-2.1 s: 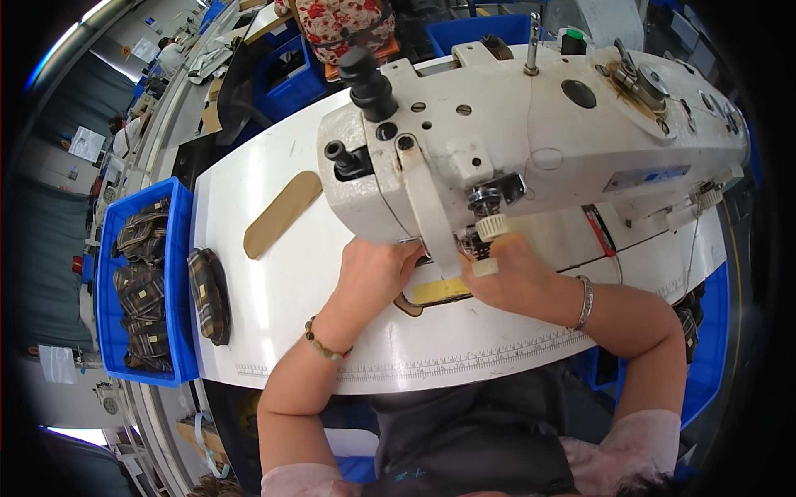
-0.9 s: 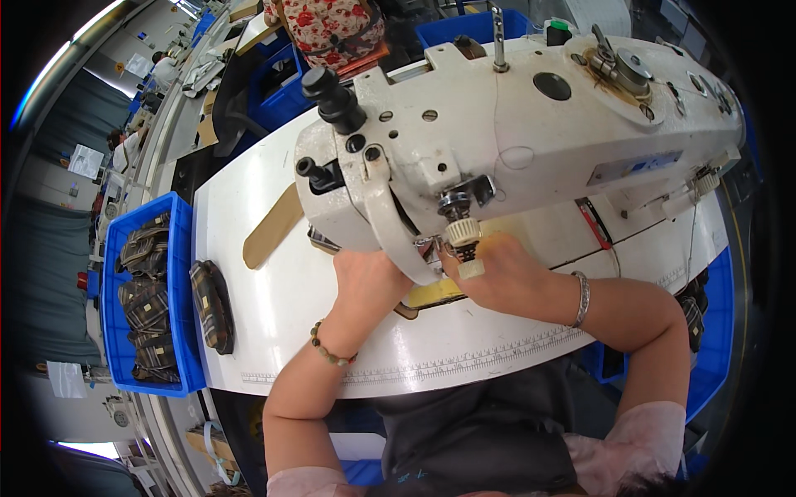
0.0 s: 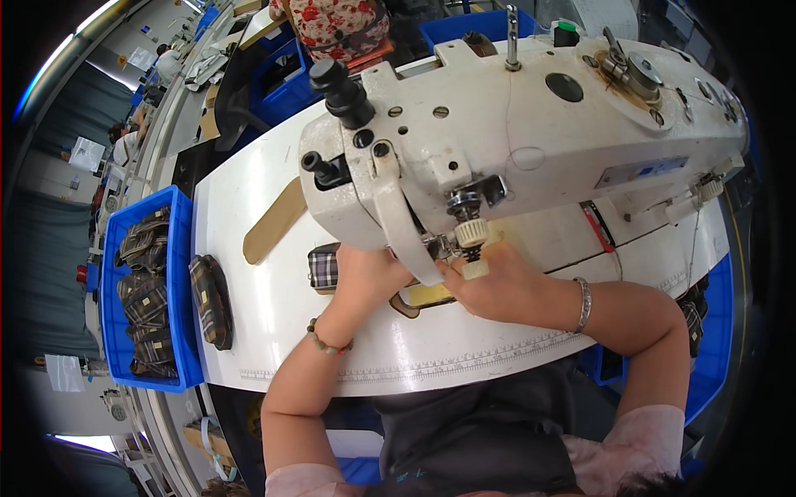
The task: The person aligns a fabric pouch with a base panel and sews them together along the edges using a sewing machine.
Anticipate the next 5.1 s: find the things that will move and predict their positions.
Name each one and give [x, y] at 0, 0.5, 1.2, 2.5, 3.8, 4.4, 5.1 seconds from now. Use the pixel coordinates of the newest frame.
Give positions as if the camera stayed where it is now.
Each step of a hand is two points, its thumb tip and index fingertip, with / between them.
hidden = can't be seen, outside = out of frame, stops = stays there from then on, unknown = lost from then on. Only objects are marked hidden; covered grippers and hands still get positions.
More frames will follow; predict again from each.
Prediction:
plaid pouch with tan base: [348, 266] [351, 271] [386, 275] [359, 270] [364, 282] [387, 301] [390, 315]
left hand: [424, 248]/[405, 237] [417, 240]/[398, 233] [383, 244]/[395, 228] [413, 271]/[425, 255] [409, 267]/[415, 260] [401, 268]/[404, 266] [408, 271]/[414, 262]
right hand: [459, 287]/[461, 282] [457, 286]/[462, 284] [455, 283]/[442, 274] [457, 297]/[446, 282] [455, 287]/[440, 267] [455, 289]/[434, 269] [452, 293]/[438, 278]

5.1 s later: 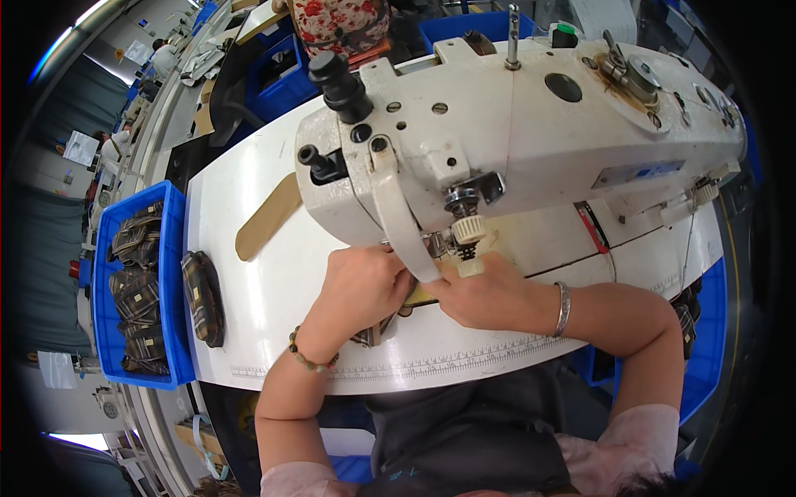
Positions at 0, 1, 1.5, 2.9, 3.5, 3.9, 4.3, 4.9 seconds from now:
plaid pouch with tan base: [383, 313] [409, 319] [413, 313] [410, 293] [403, 265] [403, 263] [403, 262] [393, 242]
left hand: [402, 269]/[408, 260] [415, 275]/[427, 258] [424, 300]/[412, 291] [427, 328]/[436, 306] [428, 288]/[434, 271] [424, 298]/[437, 280] [429, 298]/[436, 280] [415, 264]/[423, 254]
right hand: [445, 291]/[431, 276] [449, 302]/[449, 297] [444, 303]/[434, 286] [459, 355]/[464, 342] [459, 325]/[459, 306] [460, 333]/[456, 318] [457, 336]/[461, 320] [451, 298]/[442, 282]

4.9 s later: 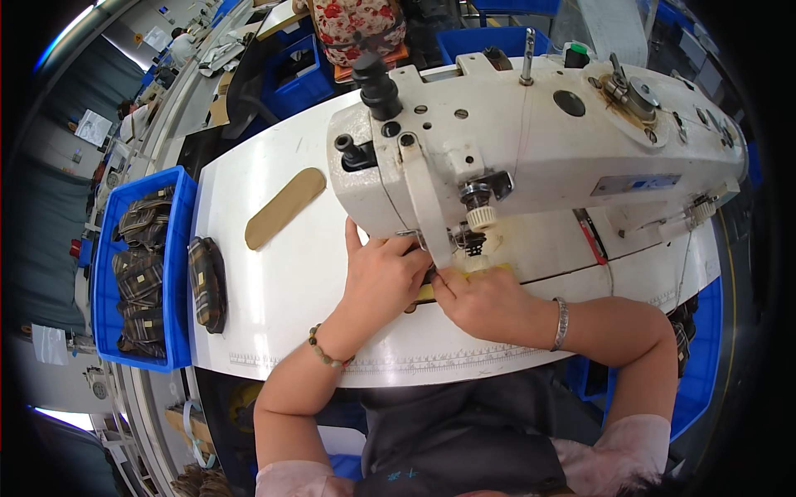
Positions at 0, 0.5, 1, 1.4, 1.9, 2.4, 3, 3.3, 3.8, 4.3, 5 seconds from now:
plaid pouch with tan base: [400, 241] [399, 246] [399, 246] [396, 244] [390, 246] [379, 235] [369, 235] [368, 236] [367, 236] [363, 238] [360, 232]
left hand: [421, 264]/[429, 254] [414, 281]/[434, 250] [416, 275]/[417, 265] [419, 278]/[423, 272] [428, 280]/[436, 270] [424, 261]/[426, 261] [411, 258]/[416, 246] [420, 254]/[418, 243] [419, 243]/[416, 235] [400, 270]/[423, 257] [403, 264]/[421, 248]
right hand: [453, 299]/[445, 283] [449, 300]/[448, 290] [458, 296]/[447, 278] [458, 297]/[450, 284] [459, 302]/[459, 297] [459, 290]/[459, 285] [458, 287]/[459, 283] [459, 285]/[464, 284] [461, 279]/[437, 252] [462, 284]/[444, 264] [461, 279]/[450, 268]

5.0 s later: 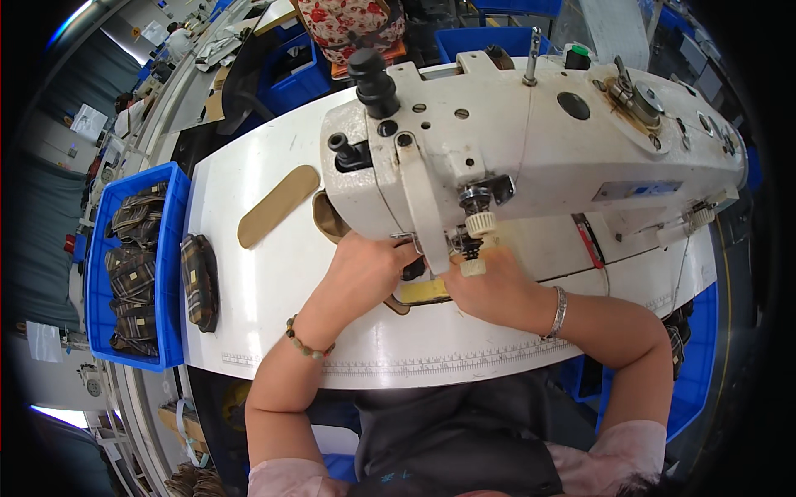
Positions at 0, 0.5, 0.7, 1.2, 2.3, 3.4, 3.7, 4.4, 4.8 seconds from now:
plaid pouch with tan base: [354, 232] [354, 233] [350, 230] [399, 249] [360, 219] [360, 221] [361, 223] [357, 239] [356, 237]
left hand: [397, 265]/[416, 249] [394, 264]/[416, 247] [390, 267]/[405, 256] [396, 255]/[406, 246] [396, 256]/[409, 247] [402, 268]/[421, 258] [406, 270]/[420, 258] [416, 271]/[424, 257] [407, 272]/[419, 254]
right hand: [456, 281]/[445, 269] [458, 278]/[459, 275] [457, 278]/[457, 274] [451, 276]/[460, 273] [437, 251]/[437, 246] [444, 261]/[443, 255] [464, 272]/[445, 253] [457, 272]/[460, 266] [468, 276]/[478, 274]

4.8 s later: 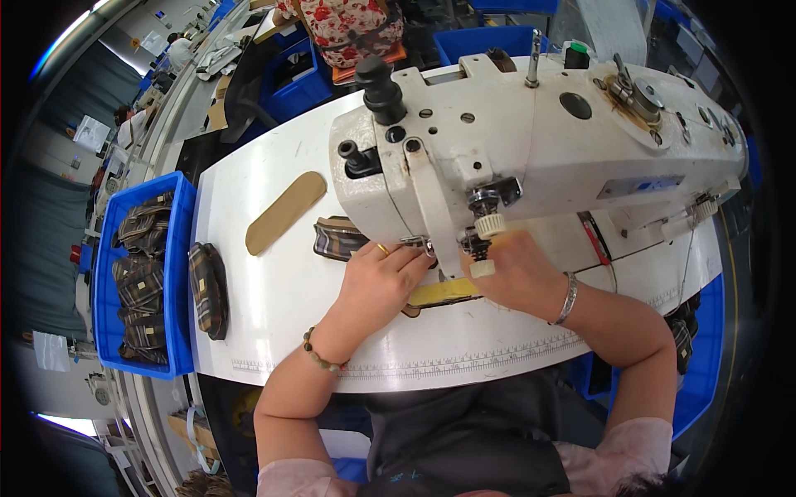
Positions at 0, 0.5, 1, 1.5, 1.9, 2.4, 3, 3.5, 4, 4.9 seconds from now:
plaid pouch with tan base: [363, 242] [362, 251] [361, 245] [366, 293] [604, 351] [678, 409] hidden hidden hidden hidden
left hand: [415, 275]/[426, 257] [420, 282]/[436, 260] [406, 265]/[422, 248] [412, 295]/[423, 285] [488, 401]/[496, 398] [477, 412]/[498, 391] [438, 319]/[456, 284] [444, 304]/[448, 279] [455, 319]/[457, 296] [445, 309]/[455, 283]
right hand: [475, 277]/[485, 275] [470, 277]/[475, 277] [469, 272]/[475, 273] [435, 282]/[424, 258] [623, 358]/[635, 296] [552, 440]/[537, 413] [496, 391]/[433, 387] [474, 363]/[442, 364] [481, 384]/[451, 385] [453, 363]/[439, 368]

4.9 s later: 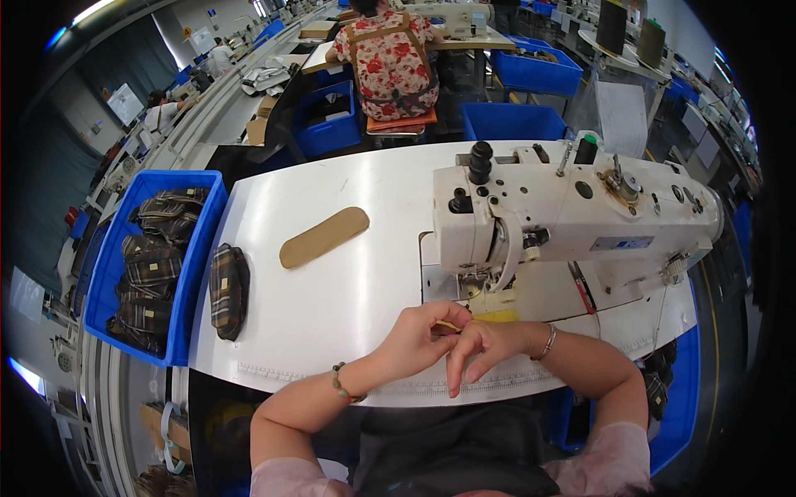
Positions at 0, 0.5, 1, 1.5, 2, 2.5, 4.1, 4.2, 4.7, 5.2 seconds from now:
tan oval base panel: [325, 237] [321, 240] [391, 311] [397, 318] [418, 297] stops
dark plaid fabric pouch: [228, 291] [228, 291] [228, 291] [219, 274] [402, 378] [430, 400] [394, 324] stops
left hand: [459, 339]/[470, 318] [338, 237]/[330, 235] [368, 289]/[360, 277] [225, 290]/[200, 261] [387, 390]/[402, 361] [428, 367]/[429, 373] [446, 307]/[446, 303] stops
right hand: [464, 383]/[449, 389] [456, 381]/[438, 379] [450, 372]/[438, 319] [445, 364]/[442, 320] [439, 361]/[432, 364] [434, 370]/[435, 378] [455, 360]/[452, 347] [455, 358]/[454, 348] [465, 351]/[471, 349] [462, 343]/[461, 334]

